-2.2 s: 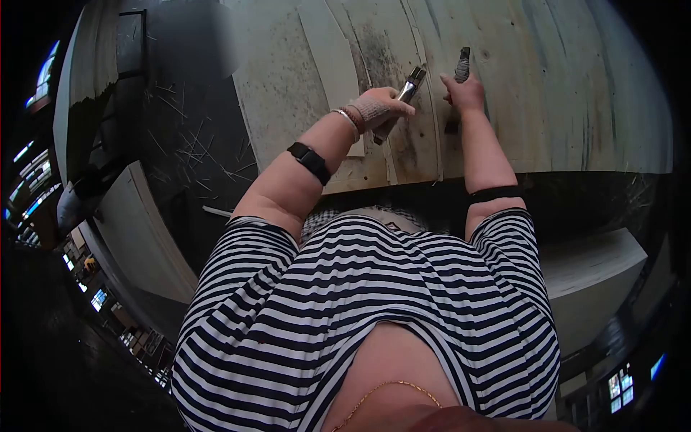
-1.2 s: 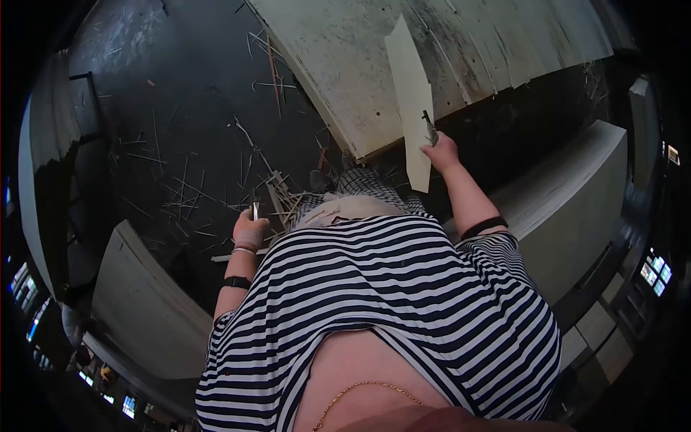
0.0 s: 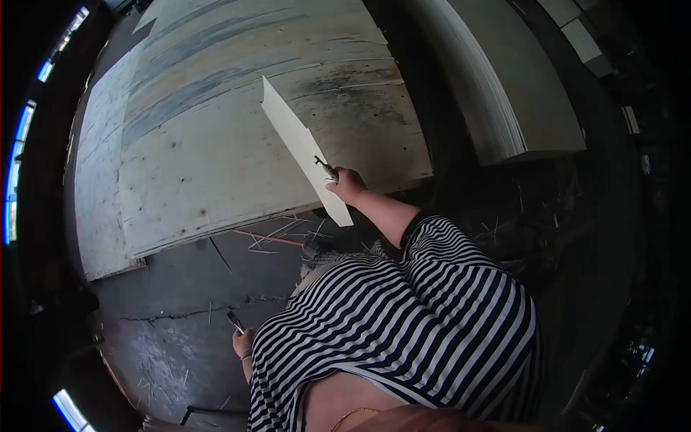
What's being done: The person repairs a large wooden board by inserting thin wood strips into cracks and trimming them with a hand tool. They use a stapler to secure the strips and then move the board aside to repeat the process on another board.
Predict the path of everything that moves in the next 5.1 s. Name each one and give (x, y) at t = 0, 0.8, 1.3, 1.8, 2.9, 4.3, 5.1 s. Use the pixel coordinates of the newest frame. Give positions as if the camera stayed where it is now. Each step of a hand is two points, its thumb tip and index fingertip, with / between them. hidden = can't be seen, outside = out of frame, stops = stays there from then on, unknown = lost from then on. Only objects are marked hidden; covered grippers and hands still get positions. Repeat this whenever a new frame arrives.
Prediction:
metal staple gun with yellow handle: (236, 324) (139, 309) (111, 257) (111, 167) (167, 78) stops
utility knife with wrapped handle: (328, 171) (197, 199) (164, 202) (130, 199) (159, 115) (188, 82) (165, 102)
pale pointed wood veneer strip: (302, 148) (195, 183) (172, 186) (145, 183) (191, 106) (191, 106) (186, 102)
left hand: (250, 329)/(246, 333) (127, 318)/(124, 312) (96, 264)/(97, 258) (87, 175)/(90, 168) (144, 97)/(153, 84) (177, 71)/(183, 68) (192, 60)/(200, 60)
right hand: (328, 184)/(335, 175) (192, 212)/(201, 208) (157, 209)/(163, 210) (124, 198)/(128, 202) (156, 111)/(157, 122) (182, 85)/(185, 89) (158, 106)/(160, 109)

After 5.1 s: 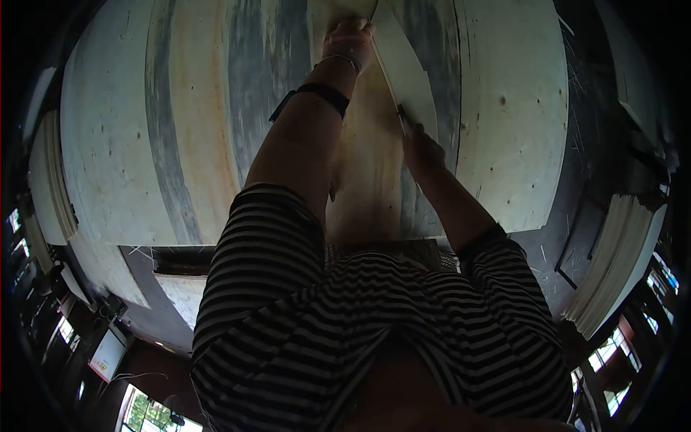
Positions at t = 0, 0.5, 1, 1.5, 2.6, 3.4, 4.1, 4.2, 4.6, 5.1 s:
metal staple gun with yellow handle: (333, 186) (333, 186) (333, 186) hidden (306, 165) (441, 39) (443, 77) (442, 88) (436, 103) (448, 106)
utility knife with wrapped handle: (406, 122) (388, 91) (466, 85) (463, 60) (470, 47) (474, 47) (471, 64) (472, 68) (472, 68) (477, 106)
pale pointed wood veneer strip: (408, 86) (402, 78) (415, 90) (414, 143) stops
left hand: (372, 31)/(370, 23) (365, 38)/(368, 22) (440, 53)/(438, 29) (462, 31)/(462, 12) (328, 179)/(311, 157) (457, 34)/(446, 29) (468, 72)/(455, 64) (468, 87)/(456, 78) (460, 99)/(444, 96) (477, 98)/(460, 82)
right hand: (411, 138)/(415, 136) (390, 110)/(397, 106) (459, 93)/(461, 95) (462, 68)/(462, 71) (452, 62)/(466, 68) (465, 64)/(473, 63) (462, 78)/(470, 78) (463, 81)/(472, 81) (462, 84)/(472, 84) (466, 118)/(474, 115)

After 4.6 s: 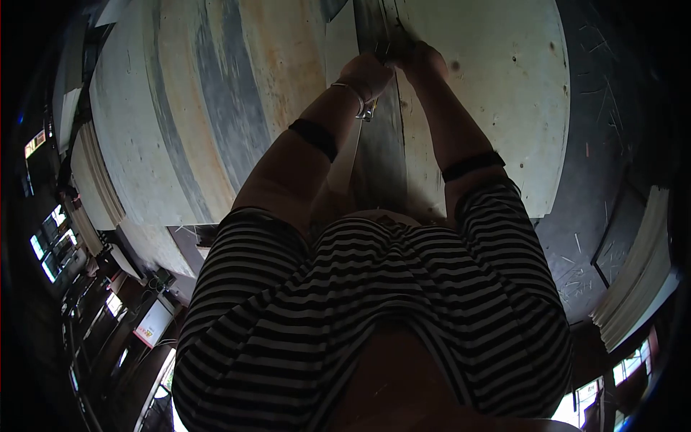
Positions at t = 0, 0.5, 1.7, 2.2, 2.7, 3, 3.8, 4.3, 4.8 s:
metal staple gun with yellow handle: (375, 84) (378, 87) (272, 166) stops
utility knife with wrapped handle: (406, 37) (427, 77) (403, 179) (405, 196) (424, 213) (454, 171) (454, 166) (413, 213) (379, 188)
left hand: (391, 76)/(379, 76) (400, 72)/(384, 59) (405, 182)/(392, 176) (407, 204)/(391, 189) (400, 222)/(390, 196) (393, 204)/(391, 187) (411, 173)/(407, 165) (413, 175)/(408, 169) (433, 259)/(428, 250)
right hand: (394, 58)/(415, 54) (411, 93)/(428, 88) (394, 185)/(398, 179) (398, 207)/(406, 193) (411, 226)/(415, 227) (443, 160)/(450, 165) (439, 156)/(442, 162) (401, 222)/(411, 215) (399, 225)/(411, 215)

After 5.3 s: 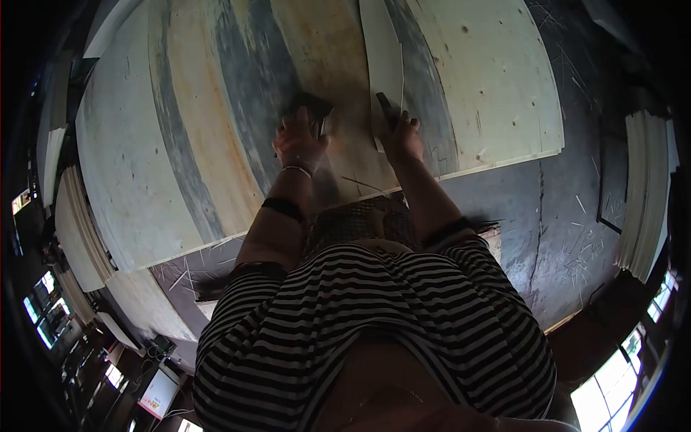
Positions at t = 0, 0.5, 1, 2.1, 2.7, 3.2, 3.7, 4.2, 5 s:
metal staple gun with yellow handle: (311, 122) (210, 168) (209, 170) (142, 213) stops
utility knife with wrapped handle: (390, 113) (366, 162) (320, 152) (166, 184) (173, 181) (166, 167) (173, 169) (180, 171) (179, 133)
pale pointed wood veneer strip: (384, 63) (326, 111) (281, 116) (161, 176) stops
left hand: (324, 136)/(305, 115) (223, 172)/(202, 166) (221, 182)/(203, 172) (147, 214)/(141, 215) (160, 164)/(158, 154) (155, 158)/(154, 147) (162, 177)/(160, 165) (158, 187)/(159, 178) (167, 153)/(169, 153)
right hand: (386, 133)/(404, 119) (365, 179)/(372, 169) (313, 173)/(320, 164) (163, 196)/(173, 188) (166, 178)/(173, 177) (161, 164)/(166, 162) (169, 186)/(174, 180) (176, 174)/(180, 173) (170, 135)/(178, 132)

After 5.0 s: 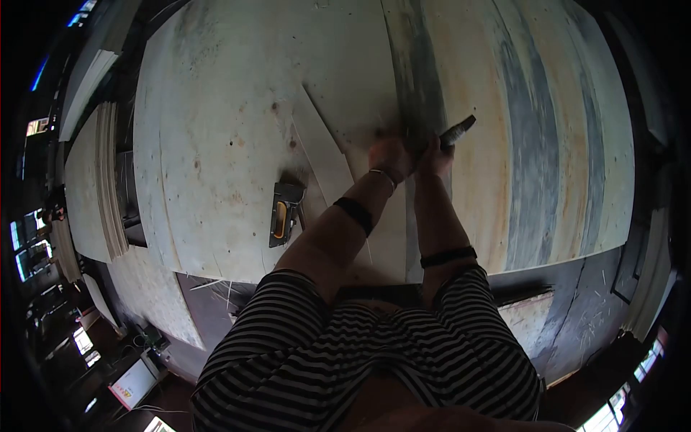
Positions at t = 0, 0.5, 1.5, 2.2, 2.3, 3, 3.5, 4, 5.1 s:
metal staple gun with yellow handle: (286, 213) (286, 213) (280, 213) (165, 236) (154, 231) (144, 220) stops
utility knife with wrapped handle: (450, 136) (430, 211) (401, 332) (230, 245) (209, 239) (189, 247) (172, 198) (148, 145) (154, 212)
pale pointed wood veneer strip: (326, 157) (326, 157) (426, 322) (237, 196) (218, 195) (182, 222) (191, 217) (184, 213) (166, 218)
left hand: (414, 148)/(403, 147) (328, 260)/(320, 251) (295, 239)/(285, 219) (165, 245)/(162, 237) (153, 239)/(150, 233) (149, 192)/(158, 186) (169, 181)/(171, 180) (166, 185)/(166, 185) (151, 202)/(149, 196)
right hand: (433, 130)/(438, 132) (417, 216)/(426, 217) (379, 326)/(388, 328) (224, 261)/(232, 256) (204, 254)/(211, 249) (184, 260)/(191, 253) (167, 211)/(175, 201) (143, 140)/(147, 143) (150, 224)/(157, 222)

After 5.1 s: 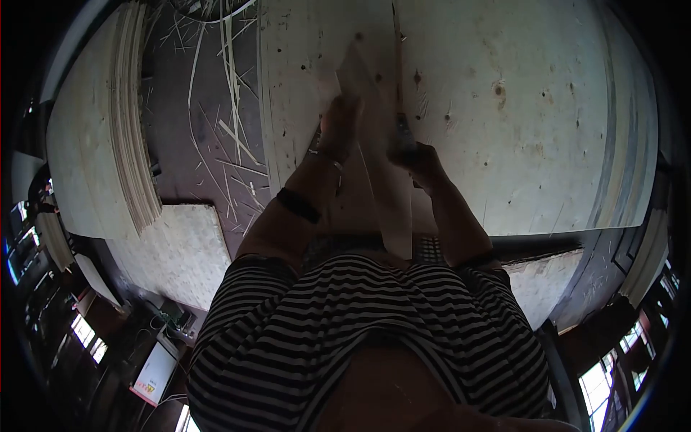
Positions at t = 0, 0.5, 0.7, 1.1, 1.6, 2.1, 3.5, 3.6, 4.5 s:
metal staple gun with yellow handle: (318, 135) (323, 150) (323, 145) (327, 139) (374, 65) (396, 51) (284, 193) (292, 183) (329, 182)
utility knife with wrapped handle: (404, 133) (499, 120) (447, 58) (412, 22) (412, 22) (421, 29) (416, 189) (429, 182) (446, 191)
pale pointed wood veneer strip: (378, 146) (456, 145) (456, 145) (456, 145) (456, 145) (456, 145) (407, 172) (419, 163) (447, 158)
left hand: (361, 112)/(353, 100) (340, 167)/(319, 138) (333, 163)/(316, 136) (330, 158)/(320, 133) (379, 69)/(375, 55) (403, 59)/(394, 52) (286, 209)/(285, 192) (292, 201)/(293, 183) (449, 175)/(458, 153)
right hand: (391, 155)/(398, 153) (481, 128)/(490, 132) (430, 74)/(444, 75) (403, 35)/(424, 38) (407, 38)/(422, 39) (411, 37)/(423, 37) (394, 210)/(406, 203) (407, 199)/(416, 195) (441, 203)/(443, 195)

